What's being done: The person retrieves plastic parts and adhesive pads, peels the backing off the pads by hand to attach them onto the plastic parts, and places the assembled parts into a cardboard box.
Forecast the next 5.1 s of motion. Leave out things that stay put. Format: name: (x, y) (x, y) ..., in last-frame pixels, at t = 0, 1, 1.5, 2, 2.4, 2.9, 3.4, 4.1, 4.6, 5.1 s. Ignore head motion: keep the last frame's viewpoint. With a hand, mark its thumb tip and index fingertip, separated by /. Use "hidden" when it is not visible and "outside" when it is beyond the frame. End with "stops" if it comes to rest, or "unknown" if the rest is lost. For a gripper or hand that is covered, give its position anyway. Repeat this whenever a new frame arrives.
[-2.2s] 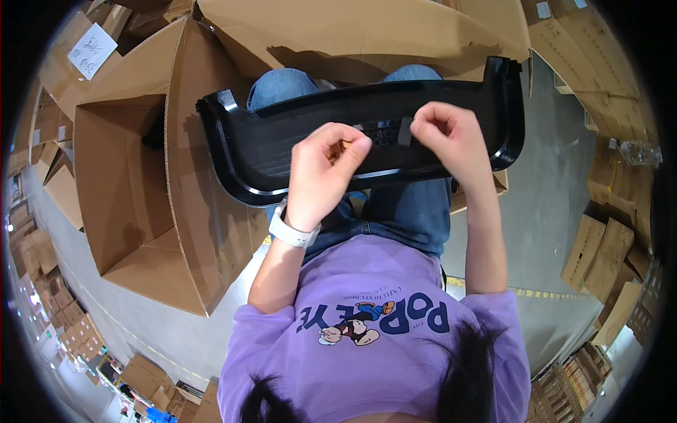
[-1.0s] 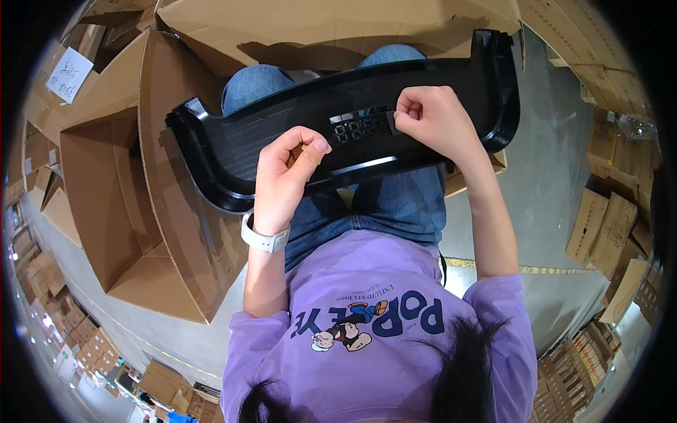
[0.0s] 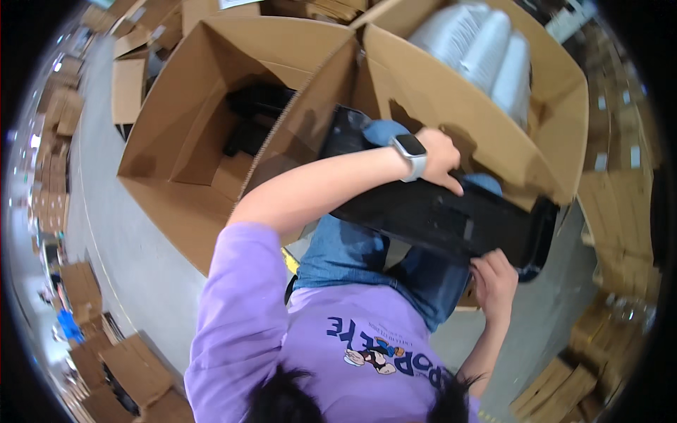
black plastic panel: (439, 215) (264, 160) (278, 156) (249, 138) stops
white foam sheet: (476, 55) (476, 55) (476, 55) (476, 55) (476, 55) (497, 60) (470, 78) (404, 126) (338, 210) (354, 160)
left hand: (459, 193)/(443, 168) (234, 161)/(234, 167) (265, 165)/(267, 177) (263, 177)/(260, 185) (239, 115)/(238, 132) (232, 84)/(246, 86) unknown
right hand: (475, 271)/(478, 263) (452, 211)/(451, 204) (447, 212)/(445, 202) (445, 210)/(444, 199) (485, 97)/(502, 87) (541, 53)/(538, 61) unknown

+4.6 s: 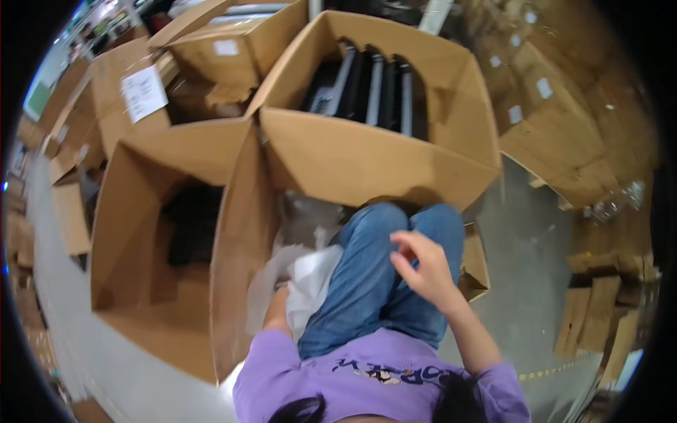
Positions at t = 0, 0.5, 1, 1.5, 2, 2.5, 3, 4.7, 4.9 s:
black plastic panel: (408, 103) (408, 103) (415, 114) (471, 88) (378, 296) (375, 308) stops
white foam sheet: (299, 280) (292, 241) stops
left hand: (303, 278)/(295, 274) (311, 239)/(310, 243) (305, 300)/(295, 297) (305, 260)/(306, 265) (120, 399)/(88, 383) unknown
right hand: (393, 260)/(394, 245) (419, 160)/(417, 156) (422, 131)/(429, 124) (494, 99)/(494, 96) (437, 271)/(424, 261) outside outside unknown

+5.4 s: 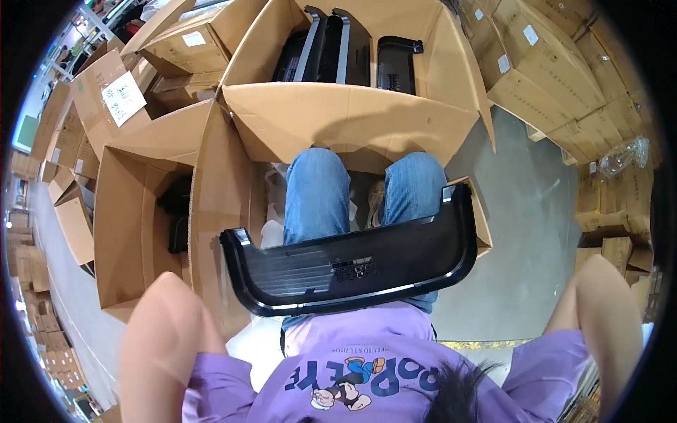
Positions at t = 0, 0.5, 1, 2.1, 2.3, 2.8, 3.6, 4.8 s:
black plastic panel: (355, 271) (355, 271) (355, 271) (355, 271) (355, 271) (355, 271) (356, 257) (351, 245)

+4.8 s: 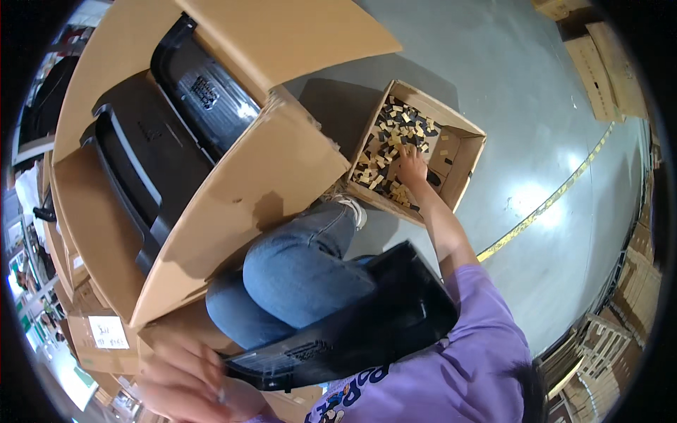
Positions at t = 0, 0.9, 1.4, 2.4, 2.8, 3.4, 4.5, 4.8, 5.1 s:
dark adhesive pad: hidden hidden hidden hidden (275, 401) (273, 388) (282, 386) stops
bunch of yellow-backed adhesive pads: hidden (422, 139) (486, 145) (366, 339) (317, 388) (303, 391) hidden hidden hidden
left hand: outside/(219, 415) outside outside (298, 404)/(295, 406) (259, 400)/(265, 399) (260, 393)/(265, 387) (286, 387)/(284, 385) stops
right hand: (401, 169)/(401, 145) (417, 138)/(426, 142) (490, 127)/(484, 138) (319, 395)/(322, 392) (296, 383)/(322, 387) (279, 388)/(278, 382) (279, 394)/(291, 387) (280, 391)/(291, 385) (280, 388)/(288, 380)

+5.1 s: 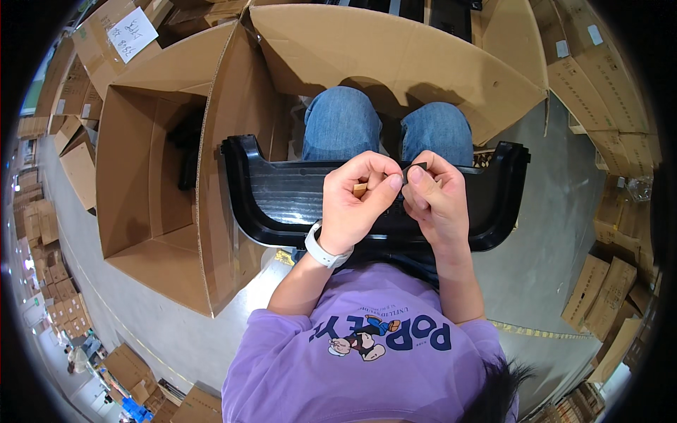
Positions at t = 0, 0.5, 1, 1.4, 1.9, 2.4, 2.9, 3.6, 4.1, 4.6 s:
black plastic panel: (389, 214) (389, 214) (389, 214) (389, 214) (389, 214) (389, 214) (389, 214) (389, 214) (389, 214) (376, 206)
dark adhesive pad: (415, 170) (399, 176) (428, 159) (401, 177) (396, 184) (409, 198) (406, 211) stops
yellow backing paper: hidden hidden (376, 168) (368, 177) (358, 187) hidden hidden hidden hidden hidden
left hand: (397, 179)/(397, 179) (390, 179)/(390, 178) (358, 167)/(355, 169) (384, 177)/(383, 184) (391, 172)/(395, 180) (360, 156)/(365, 173) (348, 162)/(358, 185) (355, 166)/(361, 188) (357, 170)/(360, 190) (389, 179)/(366, 160)
right hand: (413, 170)/(415, 176) (400, 182)/(399, 171) (439, 160)/(436, 159) (406, 194)/(412, 184) (408, 196)/(418, 190) (421, 195)/(423, 195) (415, 208)/(417, 208) (414, 207)/(418, 205) (411, 205)/(419, 205) (416, 236)/(433, 231)

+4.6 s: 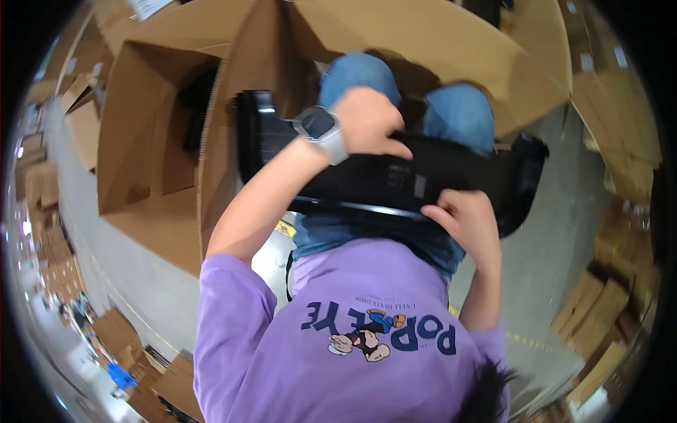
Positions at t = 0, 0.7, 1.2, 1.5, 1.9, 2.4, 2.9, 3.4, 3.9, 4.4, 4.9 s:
black plastic panel: (391, 177) (159, 129) (240, 139) (252, 141) (251, 138) (195, 128) stops
black plastic panel: hidden outside outside outside outside outside outside outside outside (425, 89) (397, 145)
bunch of yellow-backed adhesive pads: hidden hidden hidden hidden hidden (432, 124) (432, 116) (440, 104) hidden hidden hidden
left hand: (407, 152)/(384, 131) (117, 132)/(130, 136) (218, 156)/(223, 162) (233, 145)/(241, 155) (246, 146)/(242, 159) (170, 66)/(178, 77) outside outside unknown
right hand: (427, 215)/(445, 212) (428, 169)/(430, 177) (405, 130)/(410, 138) (413, 128)/(419, 136) (420, 119)/(426, 130) (432, 105)/(421, 110) (425, 117)/(415, 105) (435, 103)/(425, 94) (462, 124)/(484, 97) (455, 261)/(483, 238) (519, 215)/(513, 203)

